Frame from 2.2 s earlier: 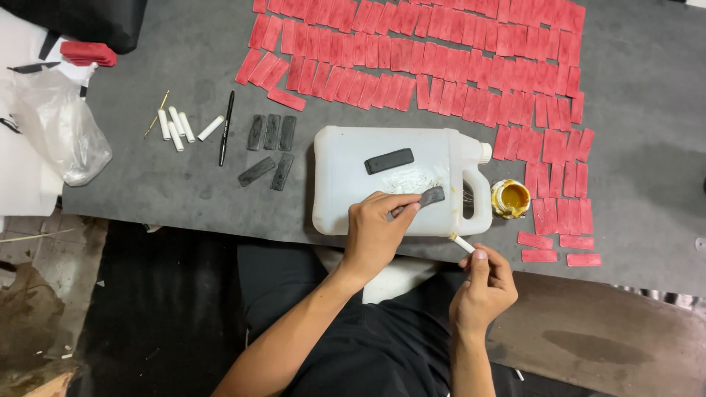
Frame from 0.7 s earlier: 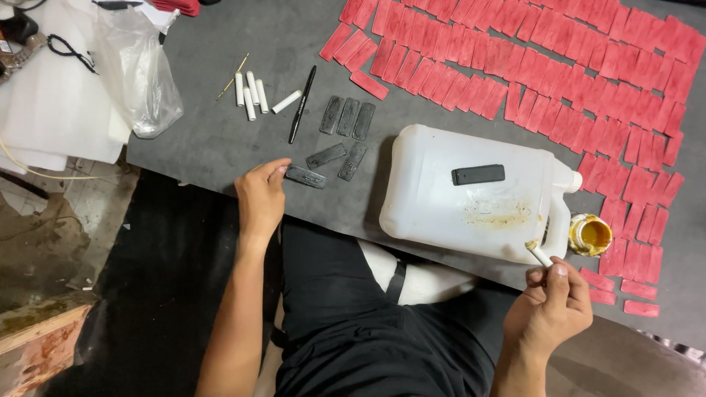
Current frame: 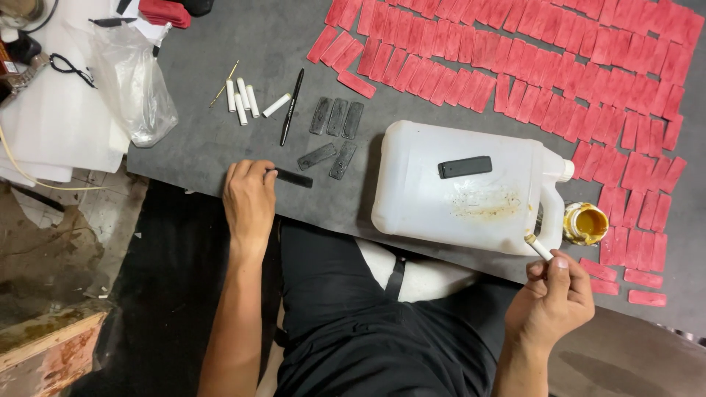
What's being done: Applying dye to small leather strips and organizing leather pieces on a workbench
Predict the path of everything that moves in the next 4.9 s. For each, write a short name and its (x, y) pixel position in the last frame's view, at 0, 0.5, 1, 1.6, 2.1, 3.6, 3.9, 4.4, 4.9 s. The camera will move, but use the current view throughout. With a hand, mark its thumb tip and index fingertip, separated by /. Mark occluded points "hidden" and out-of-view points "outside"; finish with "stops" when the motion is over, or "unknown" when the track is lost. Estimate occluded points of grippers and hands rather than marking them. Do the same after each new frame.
white stick applicator with stained tip: (539, 247) (546, 254) (543, 265) (556, 276) (620, 248) (696, 275) outside (506, 210) (519, 211)
black leather strip: (464, 167) (464, 167) (468, 166) (498, 202) (482, 169) (474, 168) stops
left hand: (274, 173)/(271, 166) (275, 166)/(273, 158) (459, 181)/(470, 155) (496, 214)/(505, 197) (484, 173)/(480, 157) (493, 186)/(481, 143) (491, 180)/(479, 144) (482, 172)/(470, 141) (480, 166)/(468, 139)
right hand: (562, 259)/(555, 257) (569, 266)/(561, 262) (565, 278)/(560, 271) (576, 290)/(573, 282) (622, 256)/(633, 250) outside outside (512, 221)/(510, 213) (528, 224)/(523, 218)

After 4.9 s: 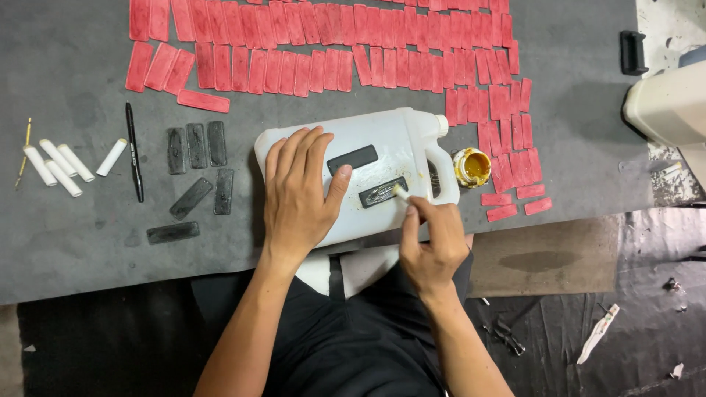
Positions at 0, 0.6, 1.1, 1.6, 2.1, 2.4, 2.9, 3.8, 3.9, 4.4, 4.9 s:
white stick applicator with stained tip: (403, 194) (384, 201) (374, 204) (372, 202) (376, 204) (386, 196) (382, 202) (414, 178) (401, 184) (398, 186) (411, 181)
right hand: (415, 204)/(409, 199) (398, 205)/(393, 204) (388, 204)/(384, 205) (386, 203)/(380, 203) (391, 202)/(385, 203) (402, 200)/(394, 199) (396, 208)/(389, 206) (426, 186)/(420, 181) (413, 190)/(407, 186) (411, 190)/(405, 189) (424, 186)/(418, 184)

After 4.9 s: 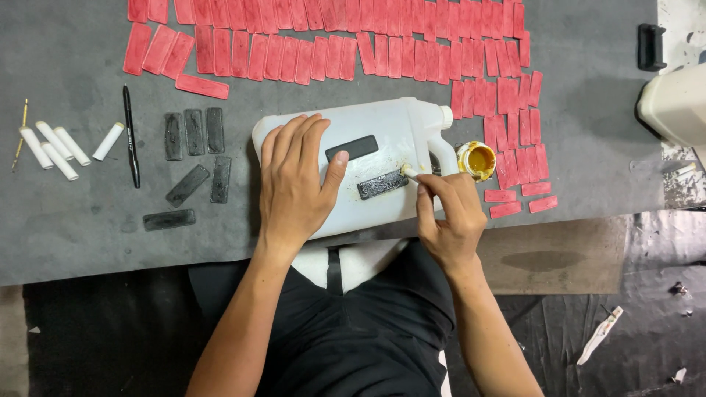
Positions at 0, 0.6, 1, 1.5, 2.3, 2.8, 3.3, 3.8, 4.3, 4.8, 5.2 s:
white stick applicator with stained tip: (411, 173) (389, 196) (400, 192) (368, 198) (373, 193) (380, 194) (377, 186) (412, 178) (389, 221) (440, 203) (430, 203)
left hand: (347, 153)/(326, 123) (345, 153)/(326, 125) (345, 153)/(326, 124) (345, 153)/(326, 124) (345, 153)/(325, 123) (344, 152)/(325, 124) (344, 152)/(327, 123) (344, 152)/(325, 124) (289, 151)/(307, 137) (378, 220)/(368, 190) (383, 219)/(370, 203)
right hand: (424, 179)/(418, 176) (404, 208)/(397, 205) (412, 203)/(407, 199) (378, 205)/(372, 203) (387, 193)/(379, 194) (392, 204)/(384, 202) (387, 192)/(381, 188) (425, 185)/(418, 182) (403, 227)/(398, 221) (454, 209)/(451, 202) (444, 210)/(440, 203)

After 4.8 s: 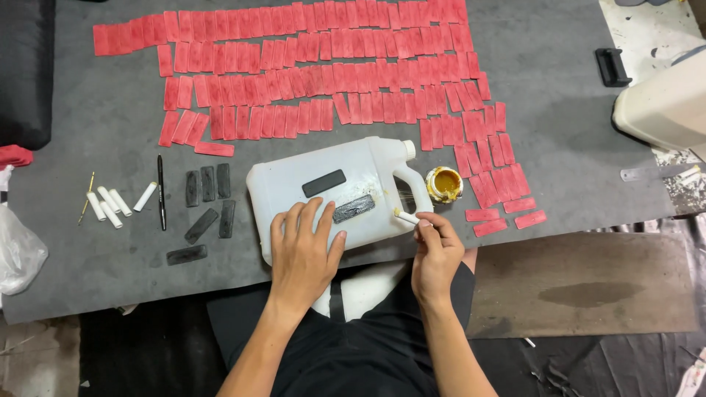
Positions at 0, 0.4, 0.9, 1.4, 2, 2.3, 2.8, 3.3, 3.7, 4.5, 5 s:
white stick applicator with stained tip: (408, 217) (401, 219) (400, 219) (400, 218) (394, 213) (400, 214) (407, 216) (406, 225) (422, 236) (459, 181) (466, 174)
black leather strip: (354, 208) (356, 213) (346, 215) (213, 244) (169, 200) (173, 190) stops
black leather strip: (324, 183) (324, 183) (324, 183) (324, 183) (324, 183) (324, 183) (324, 183) (321, 181) (326, 185) (354, 200) (354, 200)
left hand: (342, 231)/(332, 207) (349, 232)/(336, 218) (337, 234)/(326, 222) (203, 266)/(188, 261) (175, 214)/(151, 211) (182, 206)/(151, 197) (162, 207)/(145, 200) (312, 202)/(305, 184) (317, 198)/(316, 180) (334, 193)/(330, 181) (313, 185)/(320, 179)
right hand: (422, 222)/(418, 216) (414, 224)/(410, 218) (414, 224)/(410, 218) (417, 222)/(413, 217) (411, 219)/(407, 213) (418, 220)/(414, 215) (424, 223)/(419, 217) (424, 232)/(420, 226) (437, 242)/(435, 236) (463, 181)/(464, 176) (473, 174)/(470, 171)

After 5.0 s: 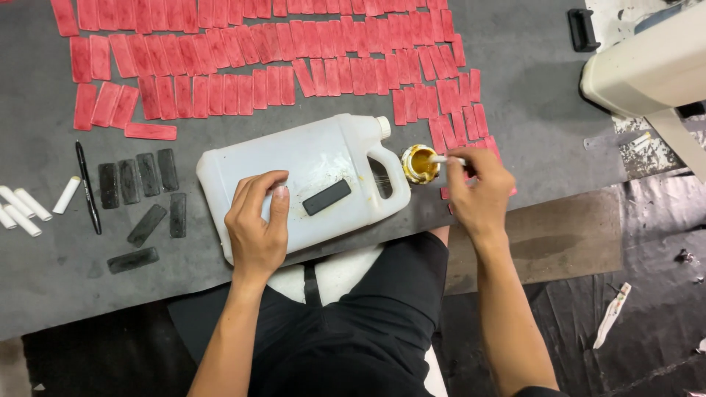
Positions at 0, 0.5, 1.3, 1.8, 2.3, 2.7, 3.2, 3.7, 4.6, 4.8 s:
white stick applicator with stained tip: (446, 160) (459, 192) (344, 188) (315, 209) (325, 195) (308, 209) (304, 210) (310, 203) (328, 202) (322, 209)
left hand: (280, 186)/(286, 176) (269, 186)/(282, 178) (257, 188)/(274, 178) stops
right hand: (452, 160)/(450, 156) (467, 191)/(464, 189) (353, 193)/(349, 190) (324, 213)/(319, 214) (336, 198)/(332, 193) (320, 208)/(317, 208) (317, 211)/(311, 213) (324, 206)/(315, 207) (339, 205)/(332, 205) (335, 211)/(329, 211)

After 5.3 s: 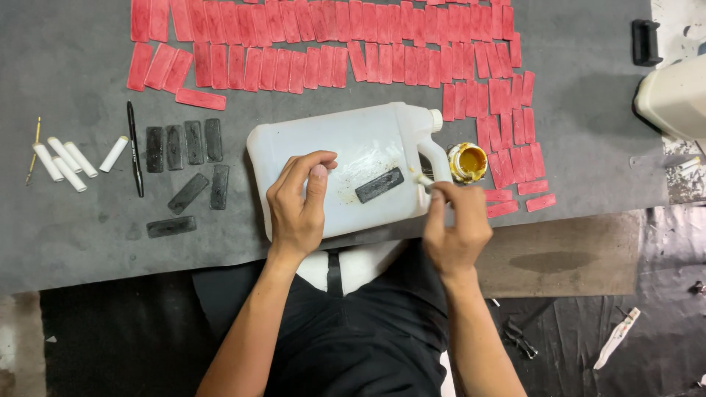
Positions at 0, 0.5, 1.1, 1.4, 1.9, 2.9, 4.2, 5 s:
white stick applicator with stained tip: (426, 182) (481, 161) (499, 192) (632, 197) (390, 186) (399, 173) (392, 190) (396, 178)
right hand: (439, 187)/(434, 185) (485, 159)/(485, 155) (503, 191)/(503, 188) (647, 218)/(656, 212) (399, 191)/(398, 186) (410, 175)/(405, 174) (400, 198)/(394, 196) (407, 182)/(401, 181)

